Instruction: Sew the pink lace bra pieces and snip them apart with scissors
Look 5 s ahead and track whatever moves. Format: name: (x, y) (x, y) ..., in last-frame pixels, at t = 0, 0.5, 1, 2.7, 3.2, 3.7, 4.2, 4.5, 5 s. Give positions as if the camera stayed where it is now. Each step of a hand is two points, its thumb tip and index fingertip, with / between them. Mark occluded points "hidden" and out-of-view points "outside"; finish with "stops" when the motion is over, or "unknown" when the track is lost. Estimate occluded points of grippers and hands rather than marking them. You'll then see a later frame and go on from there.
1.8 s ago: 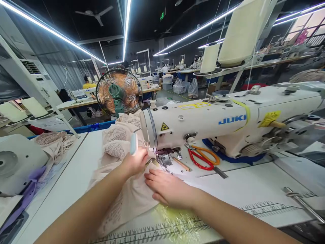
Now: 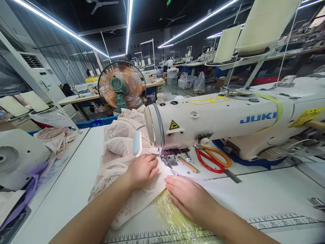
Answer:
pink lace bra piece: (122, 186) (120, 181) (115, 176) (118, 142) stops
pink lace bra piece: hidden hidden hidden outside outside (115, 214) (102, 187) (104, 183) (106, 180)
left hand: (158, 169)/(159, 163) (164, 190)/(169, 180) (156, 176)/(164, 172) outside/(128, 233) unknown
right hand: (173, 194)/(164, 188) (173, 189)/(165, 180) (172, 188)/(164, 178) unknown

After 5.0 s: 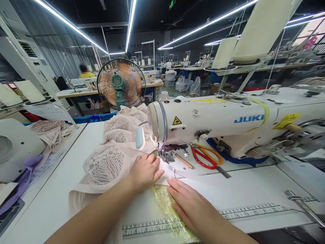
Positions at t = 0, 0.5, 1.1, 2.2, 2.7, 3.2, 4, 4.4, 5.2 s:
pink lace bra piece: (106, 173) (109, 169) (113, 162) (120, 163) (126, 170) (132, 178) (120, 184) (120, 184) (119, 179)
left hand: (163, 171)/(160, 161) (157, 175)/(161, 169) (151, 171)/(160, 167) (118, 169)/(130, 160) unknown
right hand: (176, 202)/(166, 190) (163, 196)/(157, 178) (174, 201)/(164, 190) unknown

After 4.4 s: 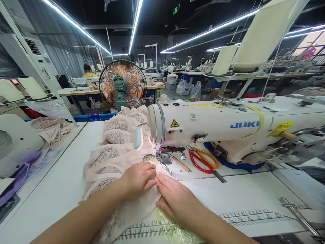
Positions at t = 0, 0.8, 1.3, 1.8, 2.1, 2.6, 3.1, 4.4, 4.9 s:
pink lace bra piece: (117, 183) (117, 176) (118, 172) (118, 170) (117, 168) (119, 162) (121, 158) (105, 147) (91, 169)
left hand: (157, 180)/(158, 174) (158, 174)/(158, 164) (158, 176)/(158, 164) (158, 175)/(158, 163) (157, 172)/(157, 162) (157, 174)/(157, 168) (154, 169)/(160, 167) (120, 168)/(119, 155) (116, 220)/(121, 199)
right hand: (160, 200)/(154, 181) (163, 190)/(159, 179) (165, 190)/(160, 182) (166, 188)/(160, 181) (166, 188)/(159, 179) (164, 187)/(158, 176) (164, 187)/(158, 175) unknown

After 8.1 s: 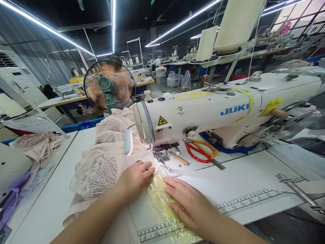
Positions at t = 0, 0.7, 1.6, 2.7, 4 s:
pink lace bra piece: (101, 180) (100, 177) outside (112, 199) (110, 185)
left hand: (149, 175)/(156, 171) (143, 164)/(149, 159) (89, 204)/(99, 198) (148, 163)/(149, 163) (153, 171)/(155, 165)
right hand: (174, 202)/(164, 192) (170, 205)/(161, 197) (183, 234)/(177, 243) (147, 198)/(142, 178) (162, 196)/(155, 186)

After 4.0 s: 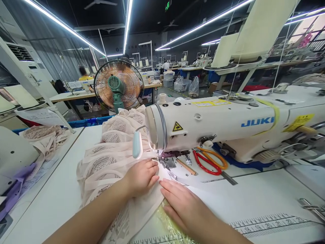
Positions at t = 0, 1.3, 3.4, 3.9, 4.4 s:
pink lace bra piece: (114, 186) (111, 178) (102, 156) stops
left hand: (158, 176)/(160, 170) (159, 187)/(167, 181) unknown
right hand: (167, 205)/(160, 193) (171, 196)/(162, 185) unknown

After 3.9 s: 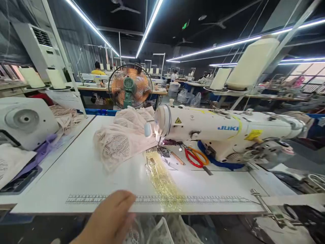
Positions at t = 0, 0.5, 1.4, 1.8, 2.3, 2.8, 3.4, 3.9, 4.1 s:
pink lace bra piece: (162, 234) (154, 215) (112, 168) (115, 163) (116, 159) (116, 158) (119, 157) (121, 152) (120, 151)
left hand: (131, 210)/(138, 196) (124, 220)/(133, 200) (160, 172)/(161, 164) (160, 169)/(160, 158) (160, 164)/(159, 157) (156, 164)/(160, 157) (154, 167)/(159, 164) (153, 160)/(157, 159) (153, 158)/(156, 156)

